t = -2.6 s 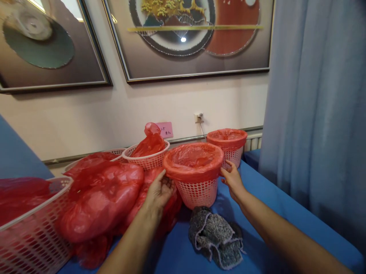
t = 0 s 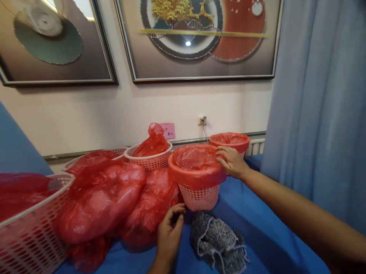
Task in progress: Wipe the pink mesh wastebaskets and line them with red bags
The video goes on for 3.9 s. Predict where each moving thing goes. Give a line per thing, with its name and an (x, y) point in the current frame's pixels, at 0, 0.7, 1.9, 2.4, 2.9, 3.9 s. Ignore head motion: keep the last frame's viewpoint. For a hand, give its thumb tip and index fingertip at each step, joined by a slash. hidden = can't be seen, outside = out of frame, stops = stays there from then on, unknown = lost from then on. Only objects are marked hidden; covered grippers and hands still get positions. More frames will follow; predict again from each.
pink mesh wastebasket with red liner: (199, 184) (196, 174) (190, 162) (188, 163) (191, 168) (191, 168)
red liner bag: (197, 165) (194, 156) (188, 148) (187, 149) (190, 155) (190, 155)
pink mesh wastebasket: (31, 230) (31, 230) (31, 230) (31, 230) (31, 230) outside
left hand: (186, 216)/(184, 213) (197, 242)/(198, 244) unknown
right hand: (216, 159)/(214, 159) (215, 162)/(215, 160) (196, 154)/(198, 150) (199, 157)/(203, 148) (200, 228)/(198, 222) (180, 230)/(171, 217)

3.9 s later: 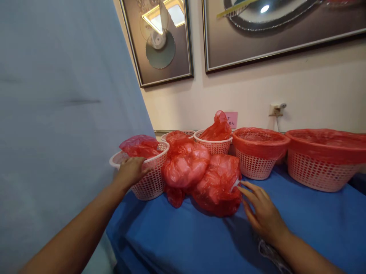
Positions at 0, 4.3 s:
pink mesh wastebasket: (144, 174) (299, 187)
filled red plastic bag: (186, 164) (160, 168)
left hand: (149, 166)/(146, 163) (158, 164)/(155, 163)
right hand: (243, 204)/(234, 189) (245, 228)/(233, 214)

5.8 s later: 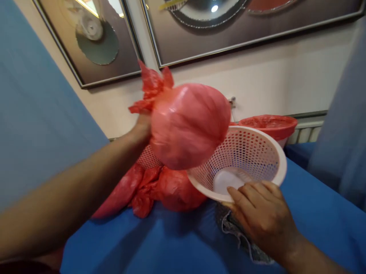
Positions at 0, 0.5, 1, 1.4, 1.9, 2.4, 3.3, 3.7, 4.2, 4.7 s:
pink mesh wastebasket: (240, 166) (239, 168) (243, 167) (249, 166) (232, 186) (245, 171) (236, 179) (238, 170) (234, 175) (233, 174)
grey cleaning cloth: (237, 232) (237, 232) (237, 232) (237, 232) (237, 232) (235, 230) (266, 188) (235, 179) (267, 176) (272, 175)
right hand: (230, 202)/(226, 192) (231, 201)/(229, 190) (235, 191)/(229, 182) (226, 195)/(219, 185) (194, 247)/(191, 240) (238, 225)/(237, 206) (267, 192)/(264, 176) (232, 195)/(230, 179) (262, 182)/(260, 167) (267, 180)/(266, 167)

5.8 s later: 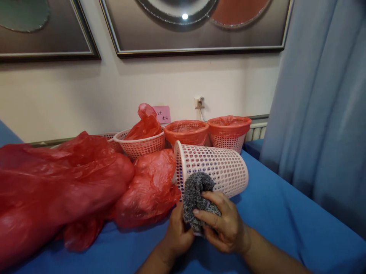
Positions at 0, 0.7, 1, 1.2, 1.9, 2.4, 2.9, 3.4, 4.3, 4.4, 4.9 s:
grey cleaning cloth: (199, 198) (201, 193) (201, 189) (240, 171) (243, 170) (228, 171) (205, 190) (236, 170) (211, 185) (210, 185) (217, 178)
left hand: (202, 222)/(201, 203) (203, 217)/(210, 205) (197, 210)/(199, 197) (194, 218)/(202, 197) (195, 217)/(205, 200) (194, 224)/(211, 200) (206, 216)/(212, 201) (198, 223)/(210, 204) (203, 223)/(215, 201) (202, 223)/(216, 202) (204, 222)/(217, 205)
right hand: (207, 226)/(193, 216) (210, 214)/(200, 201) (216, 202)/(206, 192) (237, 174)/(238, 163) (241, 172)/(242, 162) (232, 181)/(230, 169) (212, 216)/(202, 205) (237, 176)/(237, 165) (219, 205)/(212, 191) (217, 205)/(210, 193) (227, 194)/(222, 180)

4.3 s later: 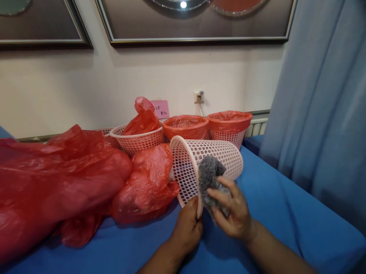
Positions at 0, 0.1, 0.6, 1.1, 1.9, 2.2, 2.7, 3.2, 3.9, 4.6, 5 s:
grey cleaning cloth: (212, 181) (210, 182) (217, 174) (245, 166) (242, 166) (211, 188) (241, 168) (244, 167) (210, 190) (213, 184) (231, 168)
left hand: (202, 219)/(214, 197) (201, 219)/(215, 198) (203, 218)/(216, 201) (206, 214)/(211, 204) (205, 219)/(218, 209) (206, 213)/(210, 198) (208, 219)/(212, 215) (202, 219)/(215, 200) (208, 210)/(211, 203) (209, 210)/(215, 199) (201, 202)/(205, 193)
right hand: (218, 201)/(212, 187) (217, 201)/(209, 189) (226, 190)/(222, 176) (245, 166)/(247, 157) (241, 167)/(244, 157) (219, 209)/(209, 199) (241, 168)/(247, 154) (244, 168)/(247, 157) (218, 214)/(207, 204) (221, 203)/(214, 189) (234, 178)/(233, 166)

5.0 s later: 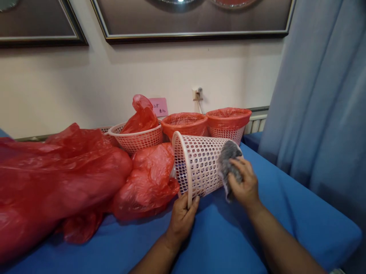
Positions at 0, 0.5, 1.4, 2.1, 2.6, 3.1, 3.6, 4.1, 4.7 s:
grey cleaning cloth: (230, 164) (208, 180) (230, 166) (243, 164) (206, 171) (212, 167) (241, 157) (221, 165) (206, 178)
left hand: (200, 198)/(204, 190) (205, 202)/(210, 194) (202, 200)/(205, 190) (202, 201)/(211, 193) (201, 199)/(205, 192) (205, 201)/(208, 194) (205, 200)/(211, 191) (202, 196)/(204, 188) (206, 202)/(208, 197)
right hand: (233, 175)/(231, 163) (215, 198)/(207, 186) (232, 174)/(230, 162) (240, 160)/(240, 150) (213, 188)/(205, 175) (218, 184)/(213, 170) (239, 157)/(239, 148) (226, 172)/(223, 161) (211, 202)/(202, 190)

